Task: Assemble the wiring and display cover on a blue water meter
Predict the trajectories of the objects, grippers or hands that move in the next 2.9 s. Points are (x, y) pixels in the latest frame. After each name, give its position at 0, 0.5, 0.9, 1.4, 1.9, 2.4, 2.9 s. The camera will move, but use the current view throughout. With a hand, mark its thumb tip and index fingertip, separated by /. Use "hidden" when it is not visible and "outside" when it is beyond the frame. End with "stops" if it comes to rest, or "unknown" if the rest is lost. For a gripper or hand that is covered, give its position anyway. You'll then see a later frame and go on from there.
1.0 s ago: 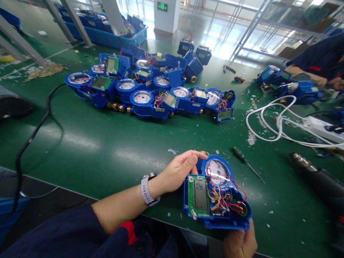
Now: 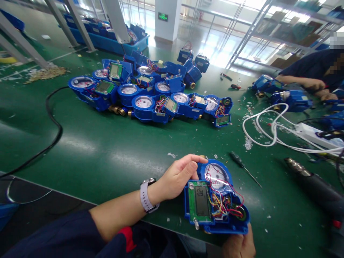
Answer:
blue water meter with display: (217, 199) (217, 199) (216, 199) (213, 201) (225, 205) (228, 204) (228, 208)
left hand: (198, 161)/(206, 163) (201, 164)/(206, 163) (201, 164)/(205, 164) (199, 163)/(207, 166) (213, 208)/(214, 171) (223, 234)/(236, 220) (216, 242)/(228, 235)
right hand: (234, 227)/(232, 211) (238, 228)/(235, 209) (212, 242)/(246, 205) (205, 237)/(217, 174) (242, 212)/(238, 167) (264, 224)/(253, 200) (259, 240)/(254, 229)

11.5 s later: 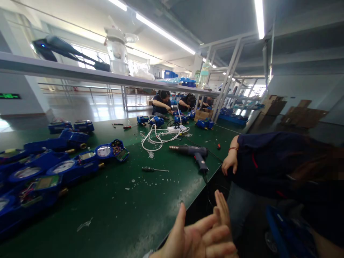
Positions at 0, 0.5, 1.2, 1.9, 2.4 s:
left hand: (186, 202)/(219, 217) (167, 184)/(202, 198) (157, 182)/(192, 189) (140, 186)/(184, 180) outside/(205, 234)
right hand: (216, 212)/(215, 196) (236, 223)/(227, 198) (207, 250)/(202, 208) (196, 244)/(195, 215) (179, 240)/(181, 218)

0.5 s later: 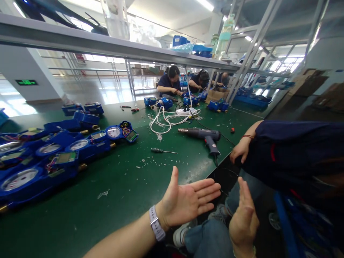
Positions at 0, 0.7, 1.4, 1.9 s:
left hand: (176, 166)/(215, 182) (166, 163)/(204, 171) (148, 166)/(196, 163) outside/(218, 217)
right hand: (251, 208)/(243, 183) (219, 231)/(215, 192) (205, 222)/(205, 196) (188, 216)/(190, 197)

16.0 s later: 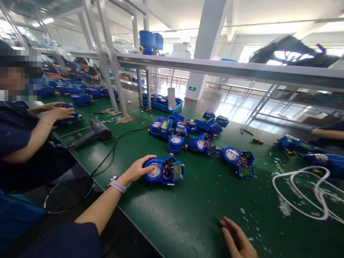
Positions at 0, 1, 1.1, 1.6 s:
blue water meter with display: (163, 171) (217, 199) (218, 199) (218, 196)
left hand: (155, 167)/(157, 157) (207, 195)/(206, 175) (208, 194)/(206, 175) (209, 194)/(206, 173)
right hand: (219, 227)/(219, 215) (235, 215)/(238, 203) (235, 215)/(239, 203) (234, 213)/(241, 203)

